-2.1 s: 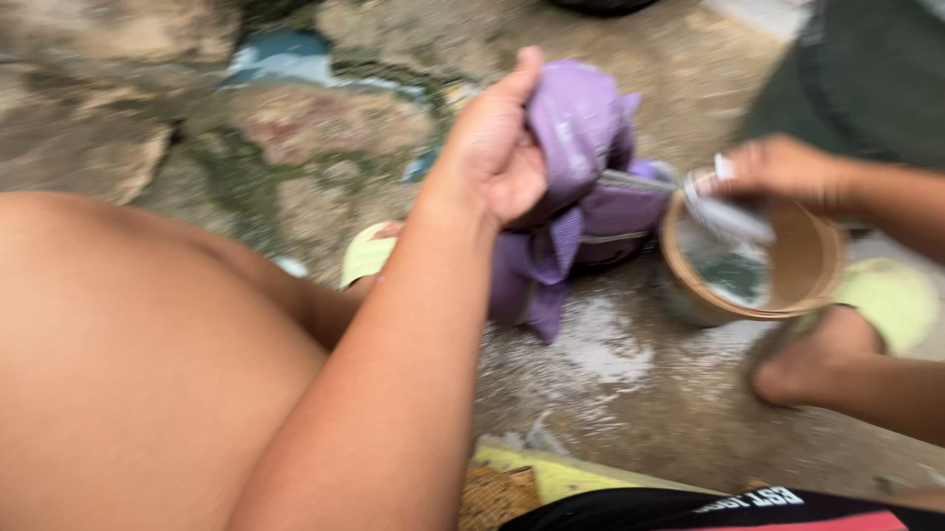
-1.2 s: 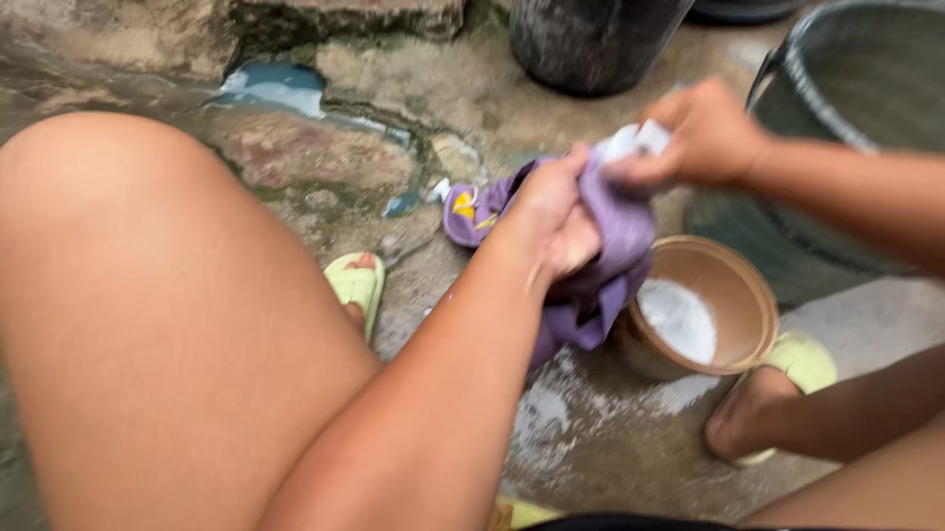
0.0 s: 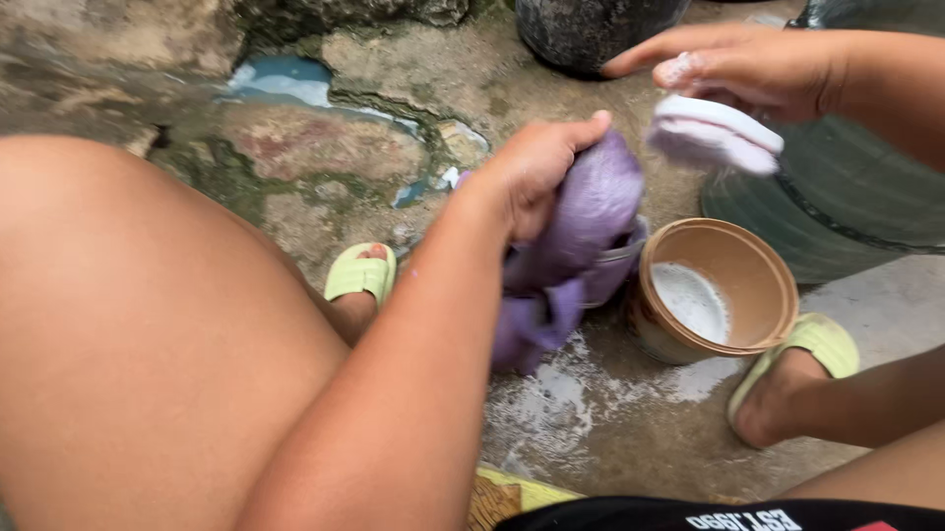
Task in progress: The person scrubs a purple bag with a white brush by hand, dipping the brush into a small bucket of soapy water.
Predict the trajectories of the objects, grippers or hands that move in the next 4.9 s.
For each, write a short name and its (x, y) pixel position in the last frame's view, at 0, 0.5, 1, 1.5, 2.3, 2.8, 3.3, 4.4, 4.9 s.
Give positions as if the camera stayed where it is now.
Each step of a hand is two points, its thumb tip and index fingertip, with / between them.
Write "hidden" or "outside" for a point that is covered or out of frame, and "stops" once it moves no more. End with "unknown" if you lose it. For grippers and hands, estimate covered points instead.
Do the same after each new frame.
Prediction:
purple bag: (576, 243) (595, 217) (574, 202) (584, 202) (603, 193) (575, 228) (576, 232) (549, 222) (555, 243)
white scrub brush: (715, 133) (755, 121) (734, 204) (680, 274) (618, 56) (599, 107) (592, 106) (679, 145) (543, 161)
left hand: (605, 115)/(625, 153) (577, 196)/(561, 164) (556, 130)/(572, 144) (575, 148)/(604, 98) (616, 153)/(650, 83) (603, 125)/(629, 80) (592, 142)/(617, 97) (514, 162)/(531, 120) (515, 94)/(555, 108)
right hand: (663, 82)/(621, 76) (737, 66)/(703, 88) (712, 169)/(701, 157) (674, 257)/(669, 251) (627, 83)/(669, 56) (604, 114)/(650, 88) (599, 115)/(654, 87) (658, 100)/(671, 123) (574, 155)/(580, 124)

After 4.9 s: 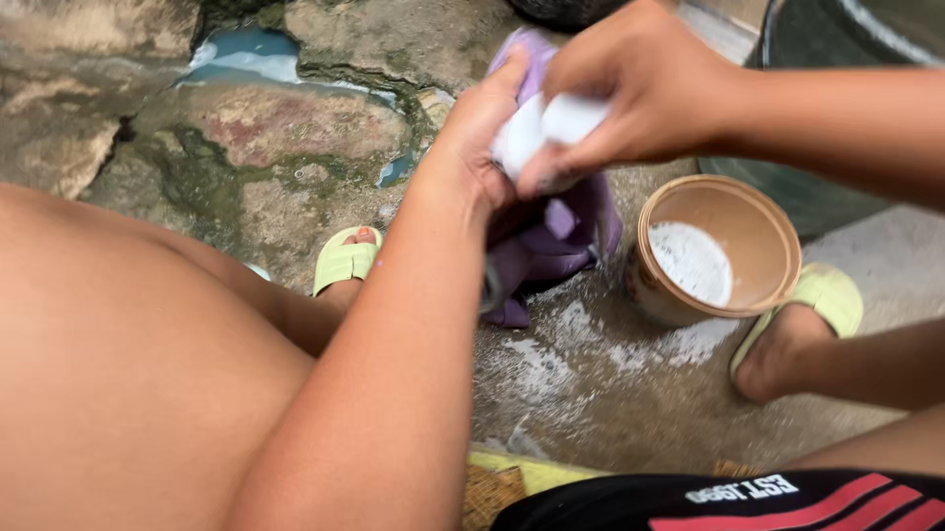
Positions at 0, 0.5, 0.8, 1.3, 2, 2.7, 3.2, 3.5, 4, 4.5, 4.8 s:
purple bag: (554, 221) (555, 224) (561, 224) (563, 224) (547, 187) (536, 179) (576, 182) (589, 167) (586, 185) (578, 179) (580, 176)
white scrub brush: (539, 133) (548, 120) (551, 129) (553, 141) (698, 90) (729, 253) (702, 230) (598, 61) (581, 73) (562, 91) (574, 81)
left hand: (507, 57)/(551, 72) (550, 65)/(577, 81) (551, 84)/(579, 93) (549, 85)/(581, 89) (525, 33)/(569, 49) (491, 57)/(545, 72) (548, 63)/(591, 73) (567, 55)/(613, 64) (554, 69)/(597, 67) (558, 60)/(603, 60) (552, 58)/(598, 58)
right hand: (574, 125)/(580, 89) (562, 127)/(603, 81) (572, 173)/(605, 124) (562, 147)/(591, 113) (646, 47)/(580, 46) (697, 241)/(695, 244) (688, 209)/(682, 211) (592, 122)/(632, 74) (579, 115)/(628, 90) (582, 111)/(640, 66) (580, 113)/(637, 74)

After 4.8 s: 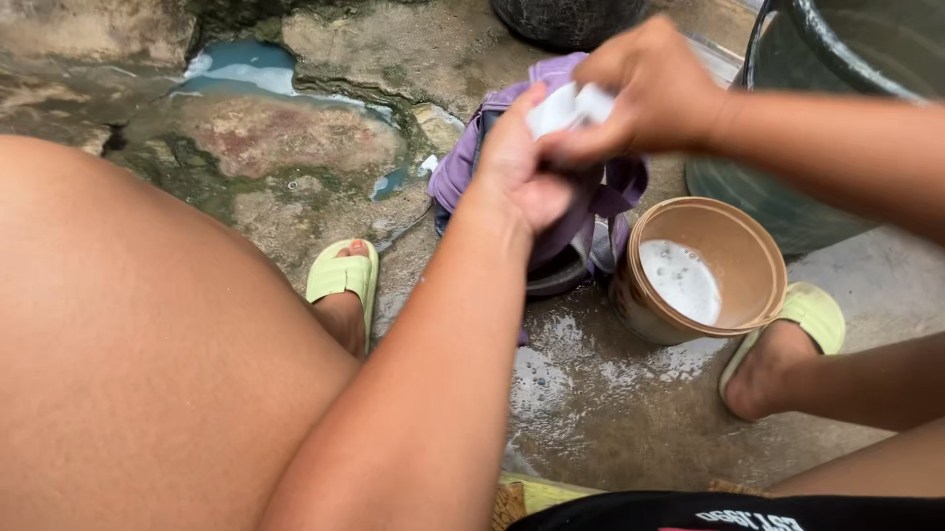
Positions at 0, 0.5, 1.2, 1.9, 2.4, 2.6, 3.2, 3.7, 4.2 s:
white scrub brush: (569, 111) (571, 123) (616, 71) (569, 133) (700, 66) (703, 82) (728, 123) (676, 309) (681, 112)
left hand: (547, 89)/(590, 89) (554, 90)/(603, 95) (545, 99)/(593, 103) (529, 82)/(590, 89) (529, 86)/(581, 95) (524, 82)/(580, 96) (568, 161)/(553, 171) (578, 161)/(589, 137) (592, 120)/(610, 105)
right hand: (575, 140)/(627, 106) (580, 132)/(607, 86) (573, 93)/(607, 81) (575, 156)/(616, 118) (650, 64)/(674, 56) (689, 30)/(677, 73) (672, 74)/(663, 93) (656, 292)/(674, 310) (675, 70)/(670, 93)

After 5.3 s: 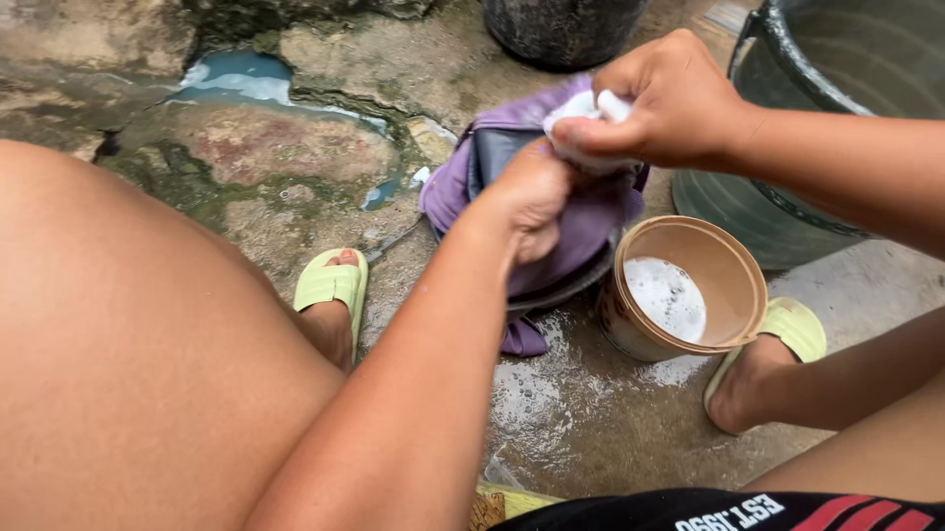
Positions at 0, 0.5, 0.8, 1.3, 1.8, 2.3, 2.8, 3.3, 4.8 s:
purple bag: (573, 214) (573, 204) (559, 214) (564, 217) (564, 222) (565, 220) (555, 225) (556, 224) (544, 212)
white scrub brush: (591, 121) (620, 94) (557, 161) (577, 148) (584, 146) (593, 131) (562, 172) (567, 180) (600, 132)
left hand: (609, 161)/(624, 145) (576, 105)/(600, 121) (578, 111)/(599, 122) (563, 111)/(606, 118) (573, 117)/(606, 129) (560, 125)/(590, 134) (552, 131)/(591, 145) (550, 127)/(587, 136) (519, 122)/(558, 134)
right hand: (586, 119)/(629, 110) (636, 54)/(622, 62) (583, 167)/(595, 146) (577, 147)/(597, 133) (585, 139)/(598, 124) (582, 123)/(605, 115) (582, 188)/(591, 160) (580, 193)/(600, 170) (591, 124)/(611, 130)

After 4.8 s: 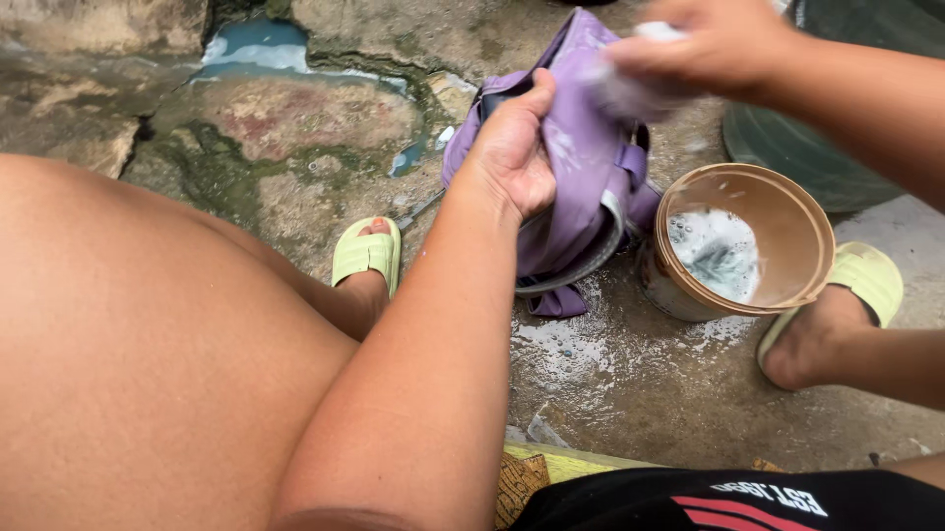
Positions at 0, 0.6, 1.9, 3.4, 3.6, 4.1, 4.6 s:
purple bag: (576, 170) (578, 168) (589, 169) (555, 183) (553, 158) (537, 159) (580, 166)
white scrub brush: (638, 74) (570, 91) (591, 22) (543, 80) (652, 82) (595, 195) (744, 228)
left hand: (544, 70)/(589, 79) (545, 52)/(592, 58) (570, 55)/(618, 67) (532, 59)/(559, 70) (499, 34)/(543, 45) (529, 105)/(538, 119) (528, 47)/(582, 53)
right hand: (627, 64)/(650, 70) (579, 129)/(605, 75) (578, 50)/(624, 23) (534, 109)/(564, 66) (601, 55)/(615, 57) (570, 128)/(555, 132) (710, 208)/(705, 215)

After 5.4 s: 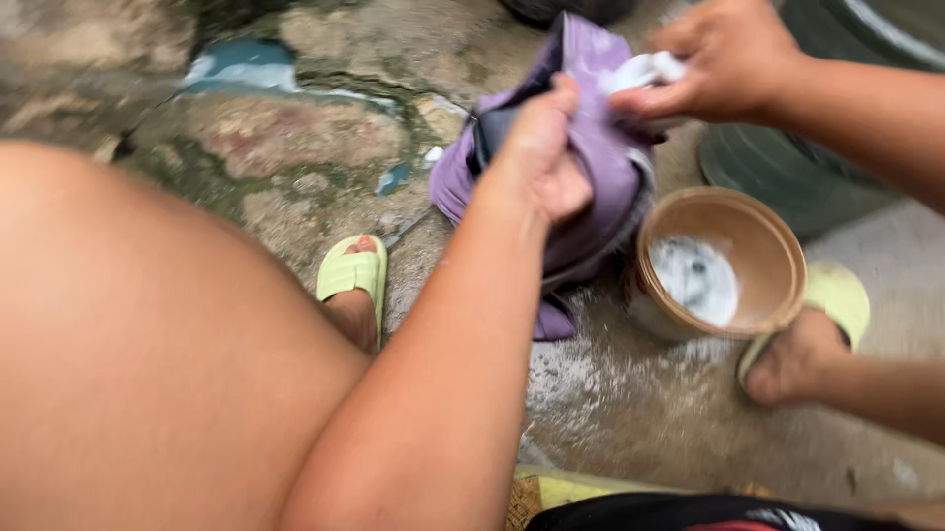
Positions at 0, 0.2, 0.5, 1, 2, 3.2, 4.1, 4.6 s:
purple bag: (594, 170) (584, 180) (583, 177) (564, 160) (584, 167) (591, 181) (573, 169) (551, 203)
white scrub brush: (644, 80) (596, 134) (613, 114) (592, 159) (632, 63) (647, 65) (708, 41) (686, 153)
left hand: (563, 81)/(605, 83) (567, 80)/(614, 88) (558, 84)/(600, 82) (556, 74)/(589, 67) (557, 85)/(590, 70) (572, 85)/(606, 77) (532, 79)/(578, 80) (595, 138)/(596, 148)
right hand: (613, 109)/(652, 84) (606, 174)/(629, 131) (610, 158)/(626, 106) (612, 196)/(623, 157) (613, 97)/(662, 64) (625, 99)/(657, 65) (661, 50)/(704, 29) (626, 166)/(612, 134)

